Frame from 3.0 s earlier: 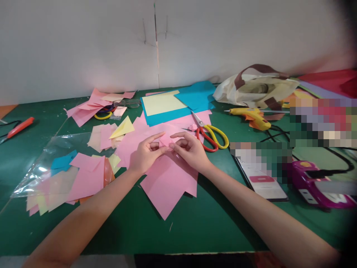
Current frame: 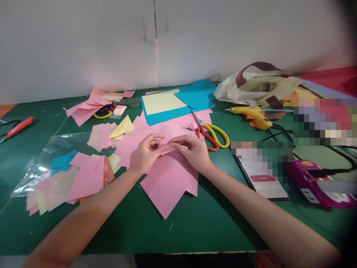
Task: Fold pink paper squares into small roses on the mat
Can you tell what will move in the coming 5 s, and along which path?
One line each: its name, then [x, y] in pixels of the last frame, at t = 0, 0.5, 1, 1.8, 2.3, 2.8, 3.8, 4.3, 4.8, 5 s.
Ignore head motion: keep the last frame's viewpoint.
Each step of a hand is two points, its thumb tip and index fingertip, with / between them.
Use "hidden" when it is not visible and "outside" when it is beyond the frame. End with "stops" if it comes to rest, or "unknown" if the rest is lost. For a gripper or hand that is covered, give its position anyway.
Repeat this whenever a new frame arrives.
small folded pink paper: [166, 147] [166, 143] [166, 144] [165, 144] [166, 140] [168, 140] [168, 143] stops
left hand: [169, 145]/[165, 138] [168, 144]/[163, 139] [169, 145]/[167, 144] [163, 141]/[157, 140] [168, 145]/[169, 143] stops

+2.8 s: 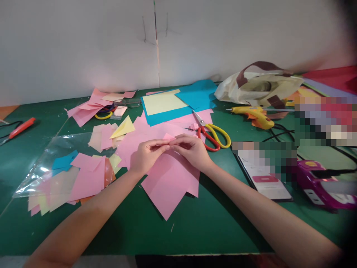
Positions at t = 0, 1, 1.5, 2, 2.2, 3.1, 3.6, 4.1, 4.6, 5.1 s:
left hand: [170, 146]/[172, 142] [168, 147]/[169, 145] [170, 146]/[169, 141] [173, 150]/[172, 144] [171, 148]/[171, 143] [167, 146]/[169, 146] [167, 146]/[169, 144] [168, 145]/[168, 147] [168, 146]/[167, 148] [166, 145]/[169, 140]

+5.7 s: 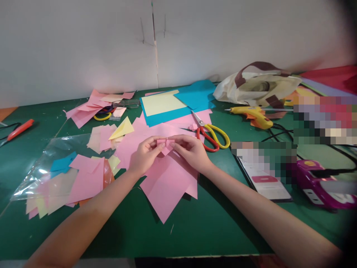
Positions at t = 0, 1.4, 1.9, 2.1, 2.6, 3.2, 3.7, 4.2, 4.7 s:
left hand: [166, 143]/[167, 140] [169, 148]/[165, 138] [166, 141]/[165, 146] [166, 143]/[166, 145] [166, 145]/[167, 145] [170, 147]/[170, 148] [167, 145]/[168, 146] stops
right hand: [171, 145]/[167, 139] [168, 149]/[175, 142] [170, 147]/[169, 146] [173, 146]/[170, 145] [176, 144]/[173, 148] [170, 144]/[172, 149] [172, 143]/[176, 140] [170, 145]/[169, 140] [172, 145]/[171, 144]

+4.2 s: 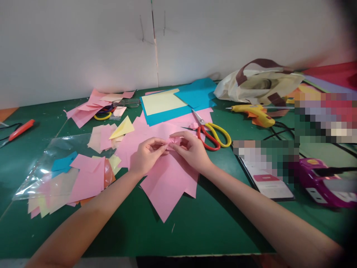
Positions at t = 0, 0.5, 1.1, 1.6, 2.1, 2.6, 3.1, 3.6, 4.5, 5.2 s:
left hand: [169, 145]/[167, 142] [169, 145]/[168, 144] [166, 143]/[163, 133] [168, 145]/[165, 135] [168, 145]/[164, 137] [169, 146]/[164, 141] [167, 145]/[161, 141] [167, 144]/[162, 136] [165, 143]/[157, 142] [173, 151]/[167, 152]
right hand: [171, 144]/[170, 139] [173, 144]/[172, 143] [171, 148]/[167, 146] [170, 146]/[177, 134] [169, 147]/[171, 135] [172, 144]/[173, 143] [172, 145]/[169, 146] [171, 146]/[168, 146] [169, 151]/[170, 141] [169, 155]/[168, 147]

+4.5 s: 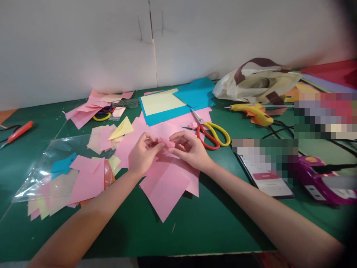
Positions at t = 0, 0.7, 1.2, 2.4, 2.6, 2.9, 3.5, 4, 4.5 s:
left hand: [165, 143]/[157, 142] [173, 151]/[166, 152] [170, 147]/[165, 149] [168, 144]/[170, 143] [168, 145]/[171, 148] [169, 147]/[170, 150] [169, 147]/[167, 151] [169, 148]/[166, 151] [168, 147]/[166, 148]

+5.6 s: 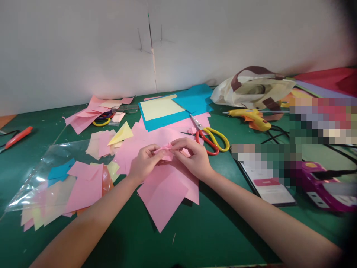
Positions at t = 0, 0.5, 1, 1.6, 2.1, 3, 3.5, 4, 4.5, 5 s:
left hand: [167, 150]/[166, 157] [164, 148]/[165, 156] [166, 152]/[165, 152] [166, 150]/[165, 152] [165, 152]/[162, 152] [168, 152]/[167, 154] [164, 148]/[167, 152] [167, 150]/[168, 148] [167, 149]/[168, 149] [167, 151]/[168, 152]
right hand: [174, 151]/[172, 152] [173, 154]/[168, 155] [171, 154]/[165, 152] [170, 152]/[165, 148] [170, 153]/[163, 149] [170, 153]/[169, 155] [169, 152]/[169, 157] [171, 148]/[168, 148] [172, 150]/[167, 146] [174, 151]/[166, 152]

